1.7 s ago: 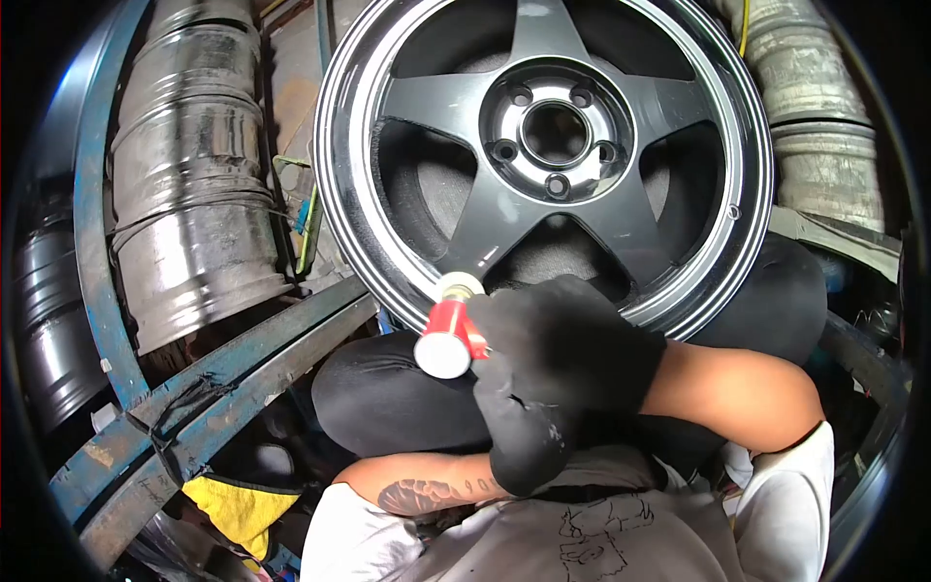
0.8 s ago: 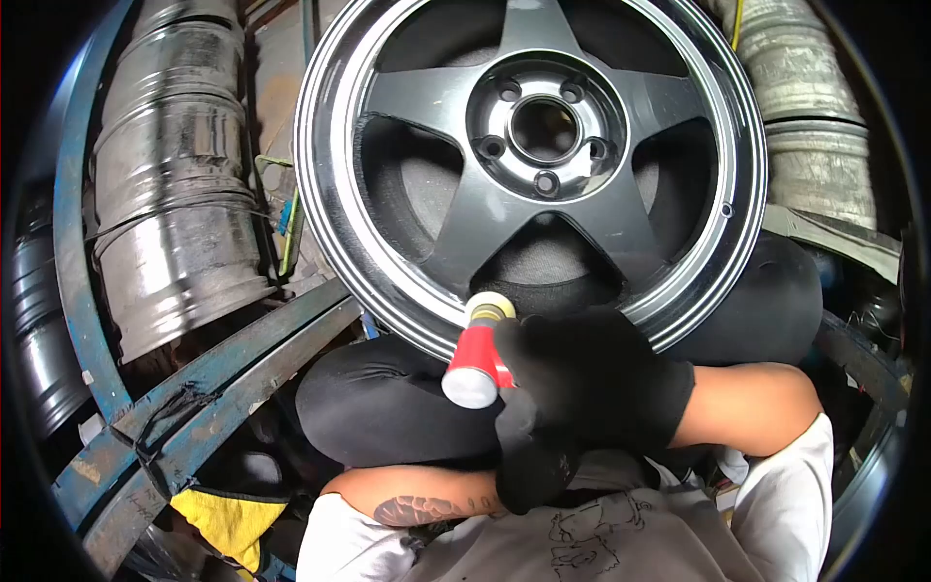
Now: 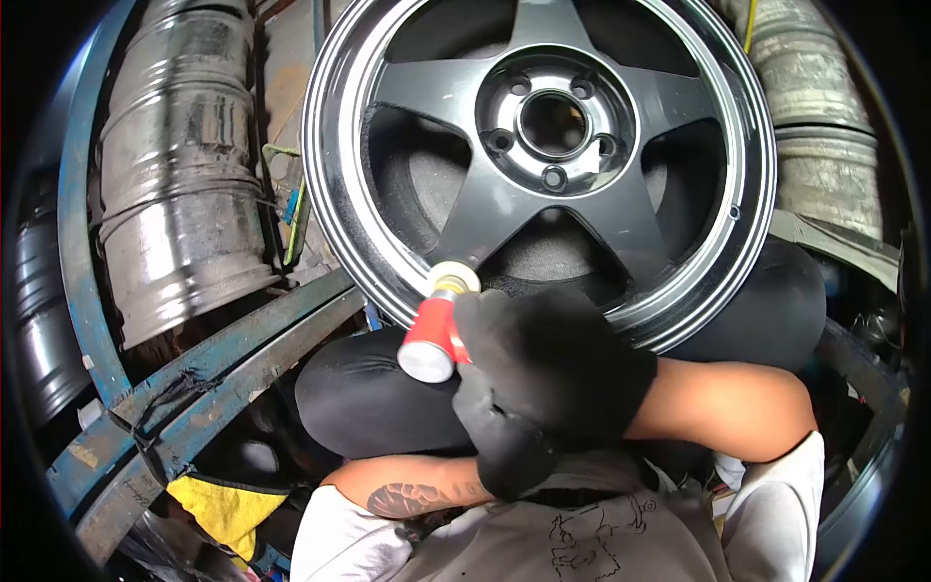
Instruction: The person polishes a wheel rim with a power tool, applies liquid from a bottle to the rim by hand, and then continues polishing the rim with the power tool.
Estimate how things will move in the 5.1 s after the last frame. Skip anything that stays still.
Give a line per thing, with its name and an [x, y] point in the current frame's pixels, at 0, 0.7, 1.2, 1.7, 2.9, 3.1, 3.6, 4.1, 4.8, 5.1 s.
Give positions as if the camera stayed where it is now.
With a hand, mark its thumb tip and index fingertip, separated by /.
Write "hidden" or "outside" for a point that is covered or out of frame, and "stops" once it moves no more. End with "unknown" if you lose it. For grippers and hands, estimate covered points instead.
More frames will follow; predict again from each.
red pneumatic mini polisher: [439, 329] [448, 281] [553, 326] [552, 230] [495, 482] stops
black polish bottle with red cap: hidden hidden hidden hidden [439, 435] [402, 445] [65, 246] [207, 173] [185, 156] [189, 157]
right hand: [495, 390]/[506, 358] [455, 314]/[464, 292] [572, 360]/[557, 328] [542, 304]/[535, 296] [503, 543]/[511, 514] [507, 545]/[485, 506] [480, 428]/outside [411, 258]/[380, 119] [531, 258]/[417, 220] [518, 280]/[424, 253]

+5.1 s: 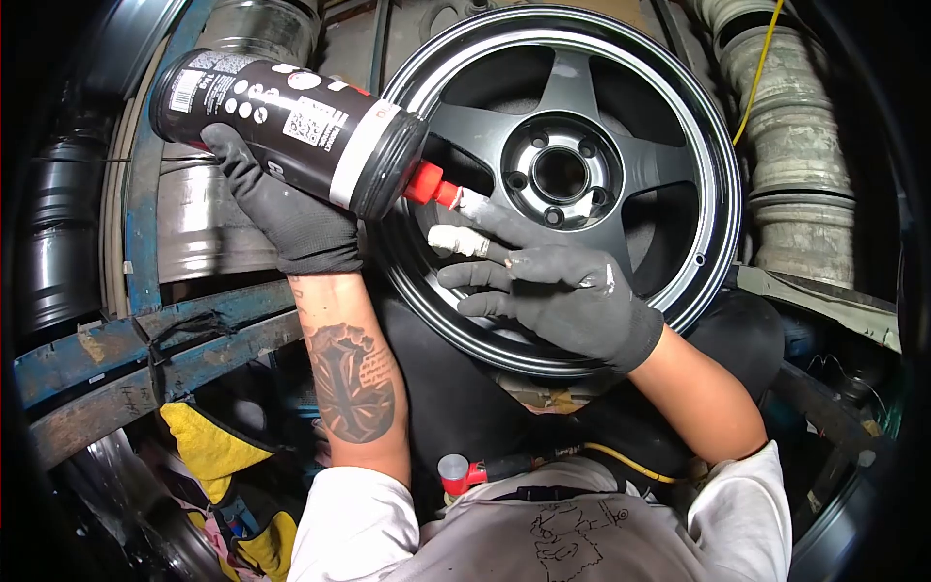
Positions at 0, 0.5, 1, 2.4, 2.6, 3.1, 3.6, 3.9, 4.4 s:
black polish bottle with red cap: [298, 131] [305, 153] [329, 150] [342, 130] [339, 128] [333, 149] [350, 145] [346, 148] [355, 148]
left hand: [201, 144]/[264, 81] [217, 147]/[267, 97] [214, 149]/[288, 85] [225, 118]/[282, 75] [224, 124]/[282, 78] [213, 134]/[281, 78] [235, 119]/[306, 78] [219, 134]/[297, 78] [224, 129]/[310, 77]
right hand: [517, 259]/[465, 231] [489, 333]/[470, 302] [490, 372]/[476, 314] [509, 278]/[467, 239] [515, 289]/[465, 237] [507, 330]/[464, 282] [506, 308]/[460, 283] [523, 353]/[488, 315] [510, 317]/[463, 300]

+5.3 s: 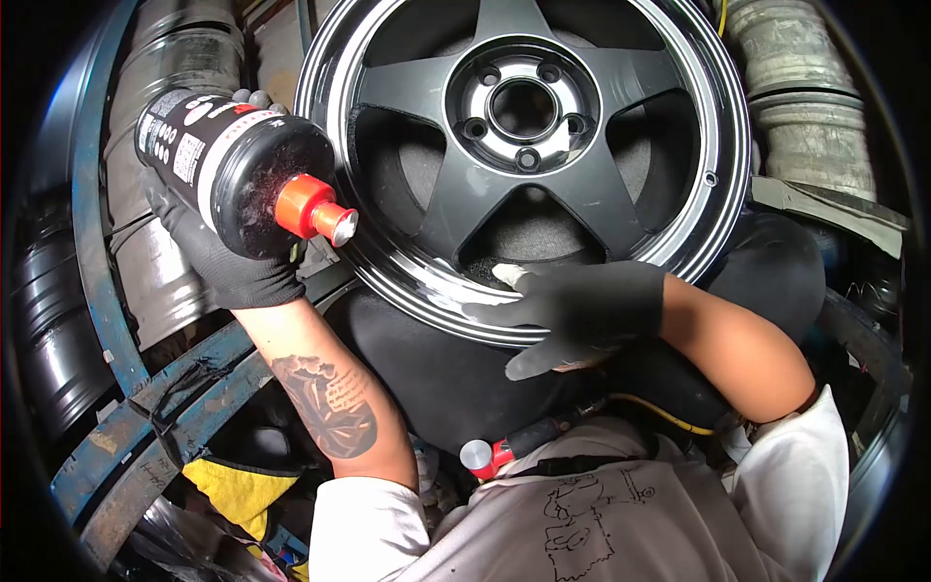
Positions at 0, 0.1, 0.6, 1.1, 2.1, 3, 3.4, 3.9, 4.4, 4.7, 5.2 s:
red pneumatic mini polisher: [490, 457] [490, 457] [490, 457] [490, 457] [490, 457] [444, 448] [451, 440] [461, 420] [481, 409] [395, 385] [513, 31]
black polish bottle with red cap: [240, 167] [240, 166] [246, 168] [191, 218] [432, 418] [423, 435] stops
left hand: [137, 190]/[206, 95] [133, 191]/[208, 91] [139, 184]/[203, 99] [235, 149]/[220, 140] [424, 398]/[435, 395] [372, 412]/[346, 401] [435, 423]/[401, 419] [457, 419]/[414, 407] [457, 412]/[407, 404] [261, 518]/[197, 418] [497, 245]/[529, 199]
right hand: [517, 370]/[476, 311] [507, 371]/[463, 306] [548, 361]/[508, 298] [505, 350]/[484, 294] [498, 447]/[411, 427] [470, 486]/[414, 410] [456, 456]/[381, 390] [477, 455]/[391, 472] [492, 490]/[484, 441] [470, 464]/[449, 425] [586, 112]/[525, 128]

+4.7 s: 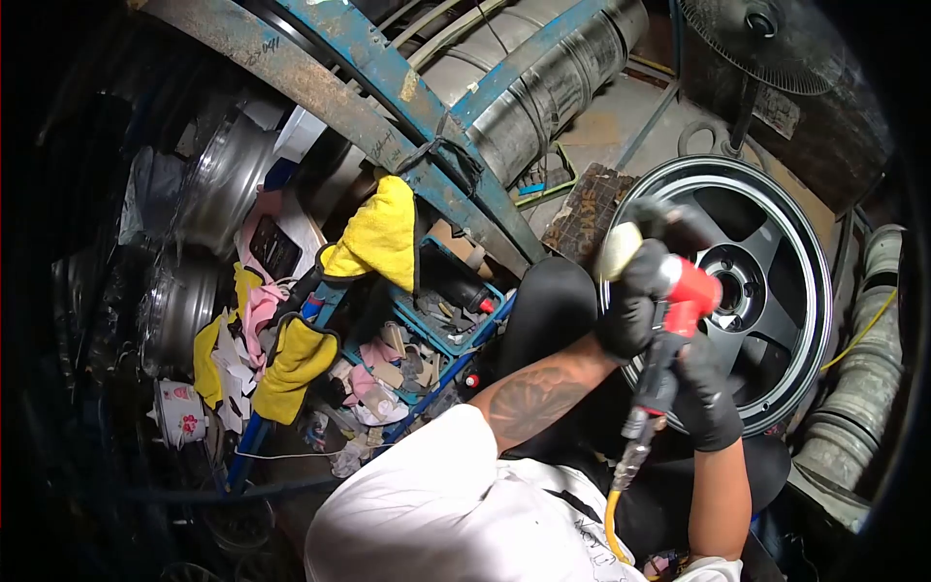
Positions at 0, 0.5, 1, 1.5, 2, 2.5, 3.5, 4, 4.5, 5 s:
red pneumatic mini polisher: [678, 298] [773, 259] [747, 266] [743, 266] [738, 269] [736, 272] [716, 280] [689, 325] [647, 353] [648, 360]
left hand: [653, 256]/[670, 216] [724, 303]/[728, 309] [237, 266]/[241, 255] [256, 281]/[259, 261] [258, 281]/[261, 258] [254, 282]/[255, 258] [576, 387]/[595, 364] [719, 339]/[731, 353] [673, 340]/[688, 360] [671, 346]/[685, 369]
right hand: [677, 347]/[656, 340] [775, 292]/[755, 285] [742, 296]/[728, 287] [738, 302]/[721, 297] [730, 306]/[719, 293] [726, 307]/[715, 298] [703, 311]/[712, 283] [685, 342]/[696, 319] [649, 367]/[661, 338] [648, 366]/[660, 342]

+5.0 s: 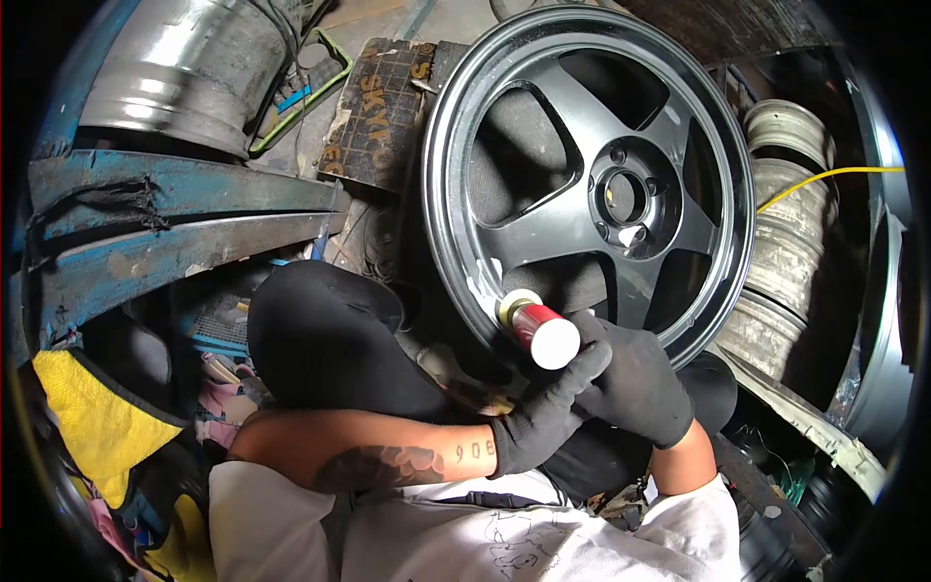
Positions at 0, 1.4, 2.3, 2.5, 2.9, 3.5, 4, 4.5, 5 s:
red pneumatic mini polisher: [543, 332] [513, 292] [532, 321] [532, 325] [535, 338] [537, 349] [530, 322] [521, 288] [525, 317]
left hand: [592, 344]/[599, 332] [563, 312]/[583, 293] [576, 338]/[595, 330] [579, 338]/[604, 335] [578, 360]/[609, 342] [538, 361]/[590, 386] [539, 374]/[579, 400] [548, 350]/[583, 378] [555, 350]/[590, 376]
right hand: [561, 374]/[568, 332] [539, 343]/[542, 296] [552, 368]/[557, 324] [550, 364]/[560, 330] [550, 370]/[556, 341] [565, 389]/[580, 359] [558, 383]/[573, 368] [546, 351]/[561, 333] [545, 366]/[556, 337]

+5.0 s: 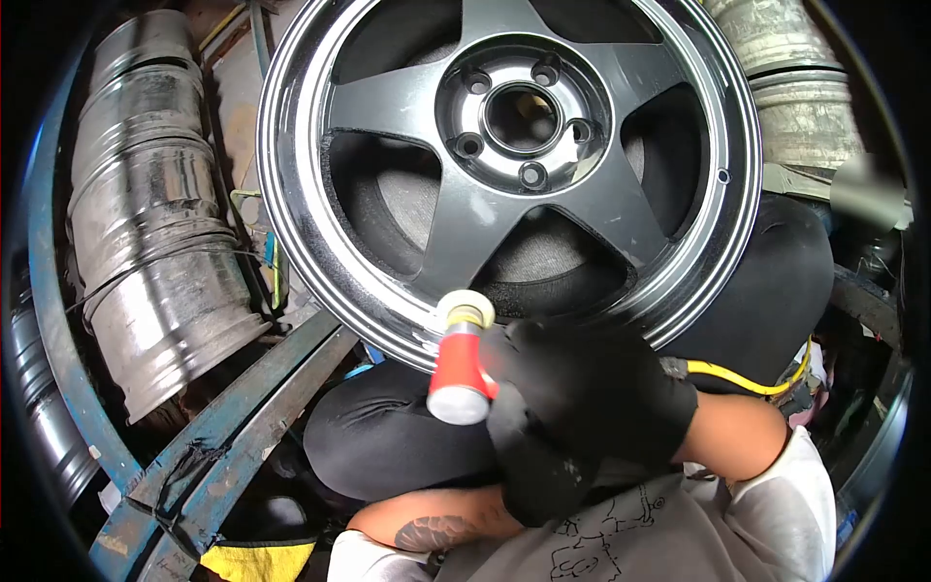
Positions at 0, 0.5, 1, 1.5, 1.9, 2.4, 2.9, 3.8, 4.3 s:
red pneumatic mini polisher: [464, 367] [482, 373] [420, 359] [411, 362] [420, 371] [489, 369] [417, 363] [536, 364] [551, 315]
left hand: [523, 375]/[605, 359] [602, 422]/[669, 407] [574, 418]/[644, 397] [564, 406]/[632, 381] [559, 415]/[626, 386] [585, 439]/[643, 410] [565, 410]/[620, 379] [628, 429]/[661, 385] [626, 355]/[674, 350]
right hand: [511, 405]/[508, 367] [521, 402]/[492, 369] [464, 406]/[451, 373] [456, 404]/[447, 384] [442, 418]/[421, 401] [516, 402]/[503, 375] [466, 408]/[446, 368] [575, 418]/[550, 367] [575, 371]/[548, 319]

